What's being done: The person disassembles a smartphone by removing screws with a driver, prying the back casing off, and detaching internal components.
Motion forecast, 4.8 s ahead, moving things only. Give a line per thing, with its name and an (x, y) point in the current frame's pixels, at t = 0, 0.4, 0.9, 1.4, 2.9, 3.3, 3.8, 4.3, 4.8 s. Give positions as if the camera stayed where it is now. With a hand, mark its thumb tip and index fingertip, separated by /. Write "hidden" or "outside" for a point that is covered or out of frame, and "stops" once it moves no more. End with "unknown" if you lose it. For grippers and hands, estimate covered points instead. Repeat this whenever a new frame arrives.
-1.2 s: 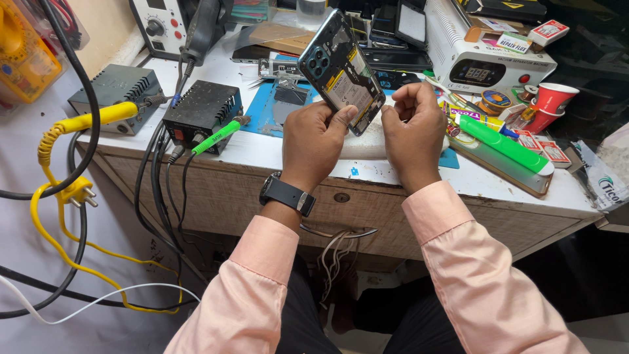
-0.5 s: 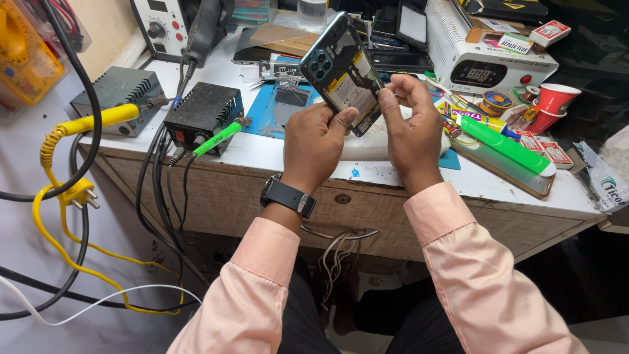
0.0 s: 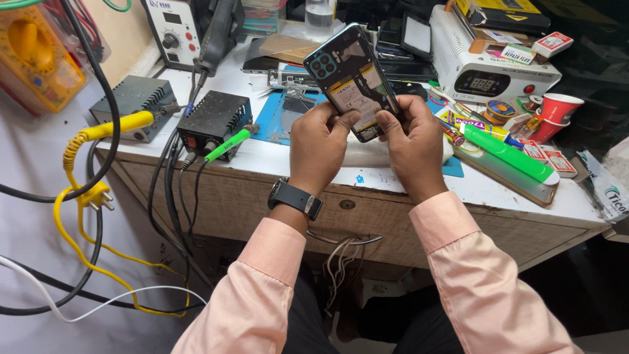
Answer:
opened smartphone with exposed battery: (352, 84) (355, 82) (347, 97) (342, 106) (341, 103) (344, 96) stops
left hand: (357, 113)/(350, 116) (332, 102)/(328, 91) (311, 97)/(321, 100) (308, 94)/(316, 101) (306, 99)/(313, 102) (307, 99)/(319, 101) (317, 94)/(321, 103) (319, 98)/(320, 107) (315, 104)/(316, 99)
right hand: (378, 111)/(385, 105) (385, 106)/(393, 105) (377, 112)/(386, 104) (367, 121)/(378, 110) (366, 123)/(376, 114) (373, 119)/(382, 111) stops

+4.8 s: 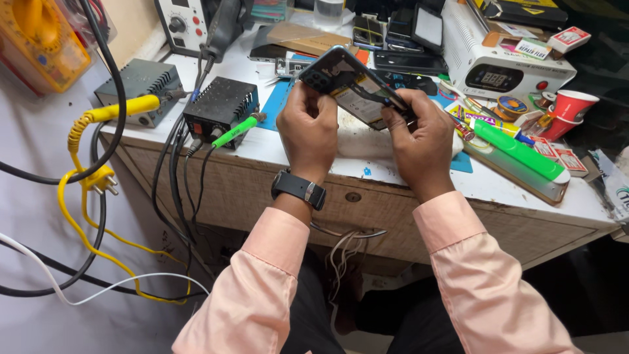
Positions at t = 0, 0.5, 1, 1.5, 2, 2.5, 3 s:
opened smartphone with exposed battery: (356, 88) (350, 94) (359, 88) (365, 86) (366, 91) (363, 95) (359, 102)
left hand: (325, 95)/(326, 91) (319, 97)/(317, 97) (319, 98)/(333, 99) (313, 88)/(320, 83) (323, 87)/(319, 64) (323, 96)/(325, 71) (317, 101)/(324, 78)
right hand: (383, 110)/(393, 103) (381, 116)/(383, 109) (387, 109)/(395, 101) (394, 104)/(400, 100) (397, 106)/(402, 97) (397, 105)/(403, 95) (395, 113)/(398, 101)

